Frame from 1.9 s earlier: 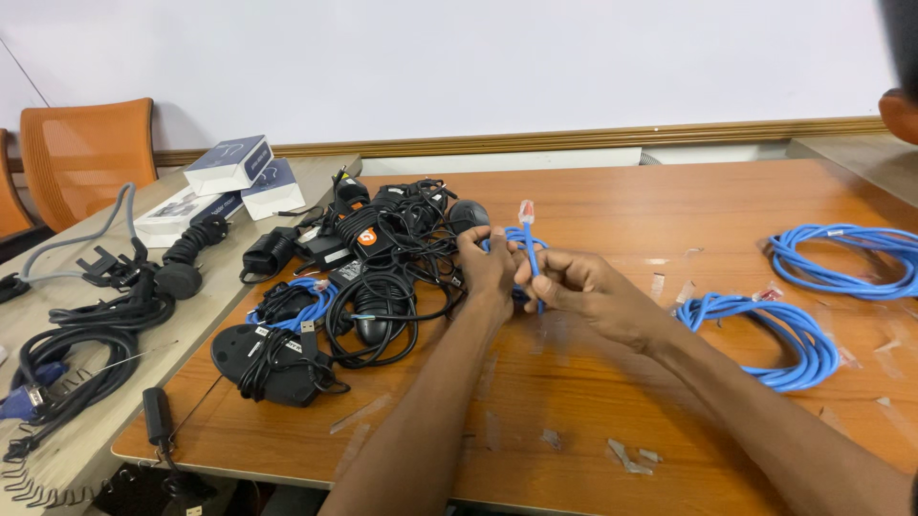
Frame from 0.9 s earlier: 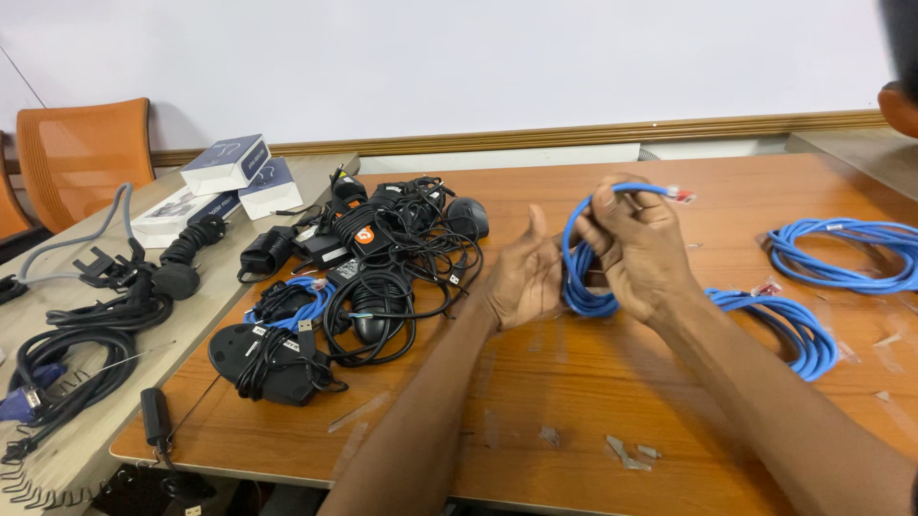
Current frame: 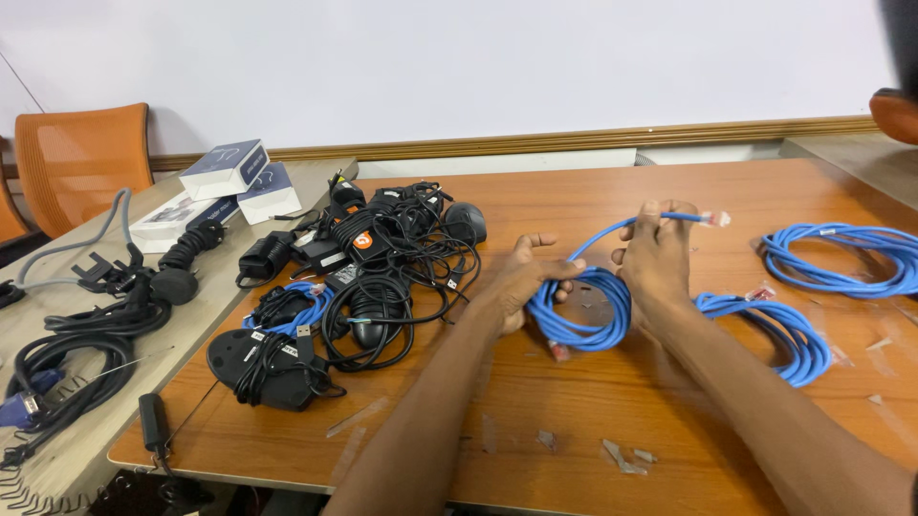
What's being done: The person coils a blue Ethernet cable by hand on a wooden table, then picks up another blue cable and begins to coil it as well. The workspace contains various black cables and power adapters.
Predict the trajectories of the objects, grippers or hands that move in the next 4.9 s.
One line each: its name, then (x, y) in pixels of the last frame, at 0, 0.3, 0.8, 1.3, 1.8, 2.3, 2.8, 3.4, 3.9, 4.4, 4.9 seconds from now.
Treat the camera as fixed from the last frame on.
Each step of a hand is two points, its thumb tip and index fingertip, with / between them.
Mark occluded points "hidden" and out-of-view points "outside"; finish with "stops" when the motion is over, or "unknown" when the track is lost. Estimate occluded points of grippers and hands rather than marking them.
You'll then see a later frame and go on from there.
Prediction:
small coiled blue Ethernet cable: (581, 305) (589, 310) (592, 294) (548, 278) (538, 268) (549, 266) (546, 263) (536, 254) (540, 257) (507, 239) (539, 229)
left hand: (583, 265)/(554, 238) (587, 277)/(579, 257) (576, 255)/(569, 268) (532, 233)/(532, 259) (522, 225)/(529, 247) (536, 229)/(535, 236) (530, 227)/(527, 236) (516, 229)/(518, 226) (524, 229)/(529, 223) (467, 232)/(486, 247) (491, 224)/(521, 222)
right hand: (648, 203)/(652, 213) (650, 197)/(653, 209) (675, 182)/(672, 191) (617, 208)/(617, 193) (605, 243)/(600, 231) (601, 228)/(578, 243) (546, 307)/(540, 284) (528, 286)/(534, 282) (512, 329)/(515, 320) (528, 299)/(556, 201) (553, 251)/(552, 240)

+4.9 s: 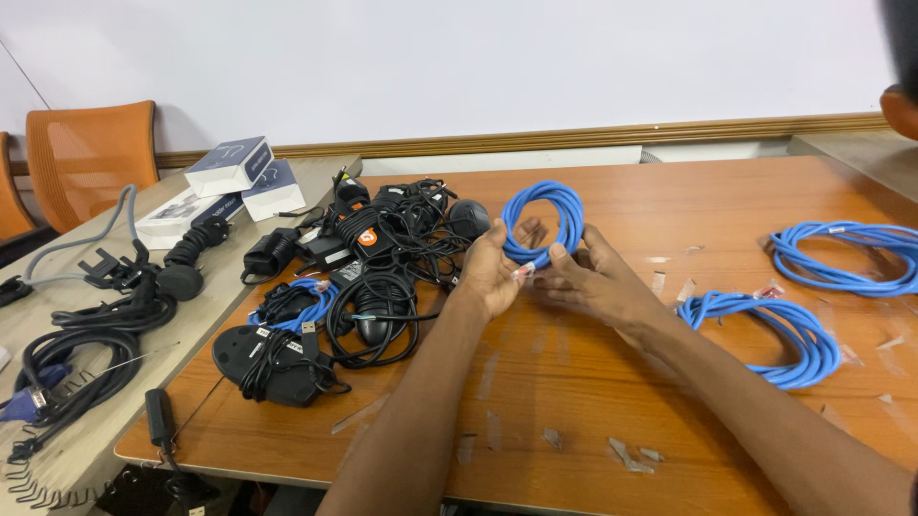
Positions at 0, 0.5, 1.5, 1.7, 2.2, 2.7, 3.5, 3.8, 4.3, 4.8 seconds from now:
small coiled blue Ethernet cable: (542, 225) (565, 230) (574, 255) (570, 249) (561, 256) (558, 265) (564, 277) (567, 273) (557, 268) (564, 265)
left hand: (494, 220)/(524, 218) (533, 214)/(540, 211) (568, 252)/(569, 204) (580, 232)/(577, 196) (582, 225)/(563, 216) (559, 215)/(554, 212) (555, 221)/(565, 190) (557, 223)/(570, 204) (559, 209)/(559, 215) (584, 240)/(571, 221)
right hand: (556, 247)/(555, 236) (576, 242)/(582, 236) (607, 243)/(575, 211) (603, 241)/(593, 206) (598, 233)/(588, 225) (578, 230)/(572, 215) (573, 244)/(592, 241) (586, 247)/(584, 227) (582, 236)/(576, 216) (587, 235)/(583, 219)

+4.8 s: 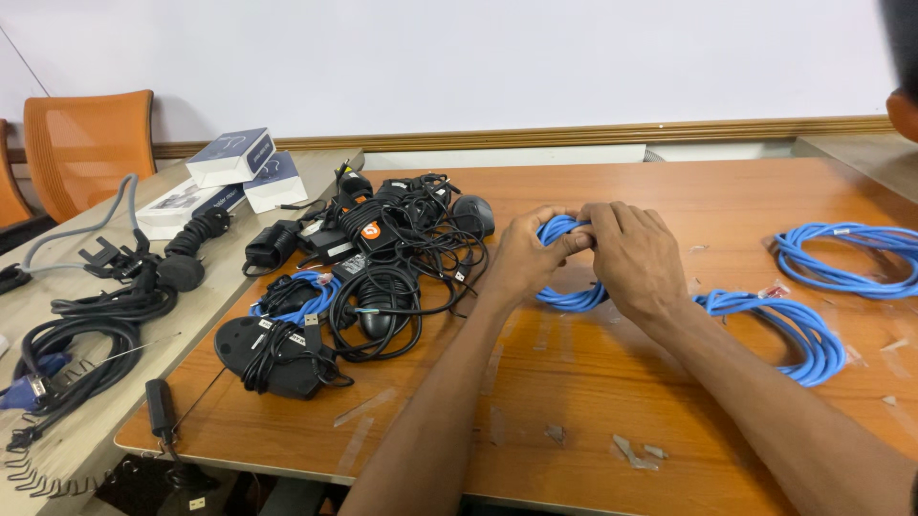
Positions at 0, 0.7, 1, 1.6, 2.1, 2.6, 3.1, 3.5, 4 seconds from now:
left hand: (591, 240)/(578, 220) (588, 232)/(577, 218) (585, 242)/(576, 224) (576, 244)/(566, 231) (579, 237)/(571, 224) (581, 237)/(573, 225) (580, 252)/(579, 238) (582, 254)/(569, 255) (577, 245)/(573, 243)
right hand: (594, 234)/(591, 218) (597, 236)/(597, 218) (591, 233)/(596, 222) (584, 259)/(576, 236) (578, 255)/(584, 225) (585, 245)/(588, 222) (601, 245)/(601, 227) (601, 257)/(600, 231) (588, 234)/(603, 233)

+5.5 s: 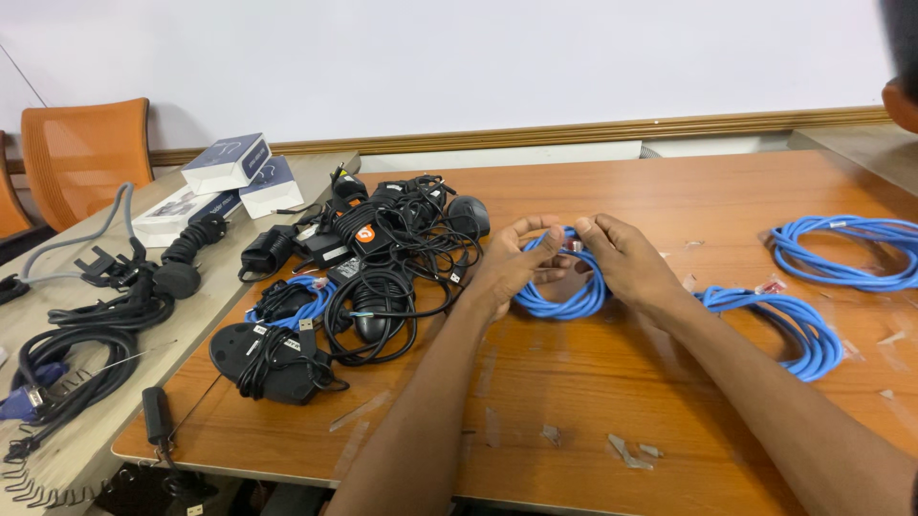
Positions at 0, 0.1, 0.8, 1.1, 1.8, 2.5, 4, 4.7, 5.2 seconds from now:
small coiled blue Ethernet cable: (561, 275) (557, 274) (557, 263) (545, 244) (560, 219) (556, 250) (651, 238) (647, 221) (811, 254)
large coiled blue Ethernet cable: (760, 334) (760, 334) (760, 334) (760, 334) (760, 334) (760, 334) (780, 272) (761, 240) (860, 262)
left hand: (559, 233)/(557, 228) (556, 230)/(550, 226) (538, 234)/(544, 239) (509, 223)/(524, 228) (527, 228)/(537, 225) (532, 223)/(528, 226) (646, 274)/(630, 234) (635, 261)/(618, 216) (583, 261)/(585, 222)
right hand: (579, 222)/(570, 246) (581, 220)/(574, 243) (595, 221)/(587, 232) (562, 256)/(577, 230) (594, 219)/(594, 229) (563, 238)/(598, 216) (644, 274)/(646, 236) (641, 247)/(639, 214) (597, 247)/(601, 217)

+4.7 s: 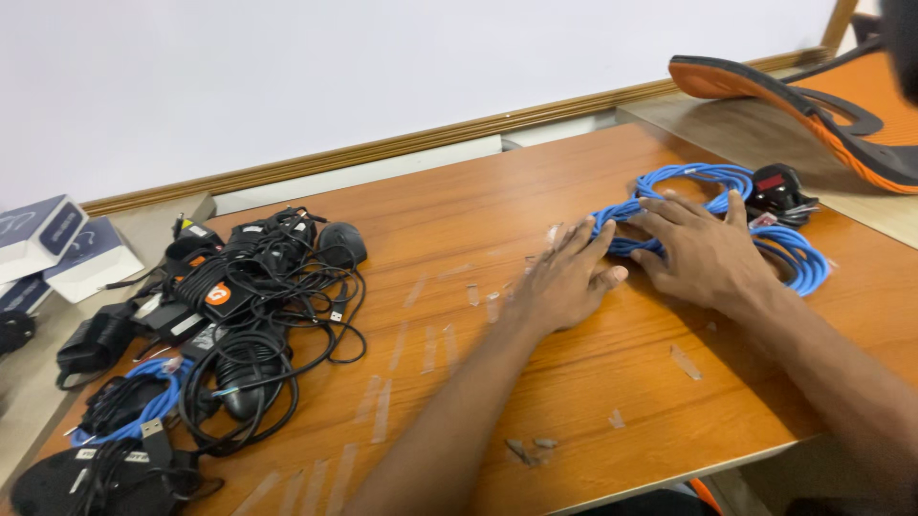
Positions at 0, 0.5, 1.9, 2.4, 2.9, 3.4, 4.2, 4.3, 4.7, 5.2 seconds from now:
small coiled blue Ethernet cable: (638, 229) (768, 241) stops
small coiled blue Ethernet cable: (132, 406) (132, 406) (282, 324) (276, 323) (285, 321) (289, 253) (560, 221) (557, 224) (554, 220) (574, 209)
large coiled blue Ethernet cable: (767, 261) (916, 304) stops
left hand: (627, 271)/(609, 220) (571, 268)/(574, 225) (346, 262)/(318, 266) (335, 290)/(325, 283) (330, 296)/(326, 285) (337, 220)/(309, 202) (518, 182)/(515, 179) (509, 191)/(507, 187) (525, 214)/(500, 194) (564, 219)/(512, 204)
right hand: (634, 255)/(633, 216) (584, 256)/(590, 221) (474, 280)/(479, 262) (477, 286)/(482, 275) (482, 291)/(488, 283) (484, 292)/(490, 285) (546, 232)/(559, 227) (544, 231)/(551, 230) (541, 238)/(567, 231) (552, 249)/(581, 226)

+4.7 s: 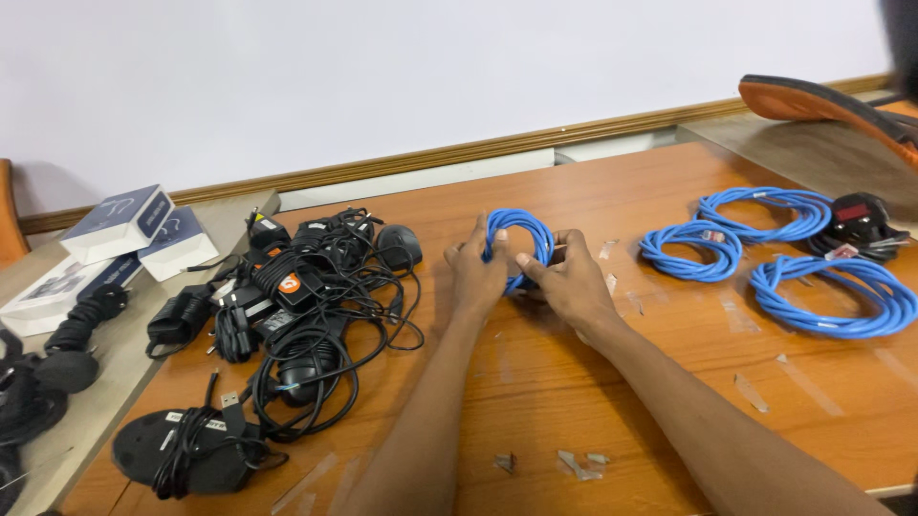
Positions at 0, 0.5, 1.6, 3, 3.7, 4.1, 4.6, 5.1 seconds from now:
small coiled blue Ethernet cable: (516, 251) (528, 243) (535, 230) (541, 232) (559, 255) (562, 259) (553, 257) (540, 261)
left hand: (505, 233)/(480, 214) (542, 236)/(492, 223) (532, 222)/(544, 241) (501, 221)/(521, 220) (556, 229)/(564, 222) (562, 237)/(563, 209) (536, 225)/(524, 212) (502, 222)/(508, 219)
right hand: (520, 257)/(546, 248) (532, 266)/(559, 242) (543, 267)/(549, 227) (547, 254)/(577, 225) (574, 241)/(583, 220) (582, 237)/(587, 225) (578, 237)/(585, 226) (560, 265)/(572, 223)

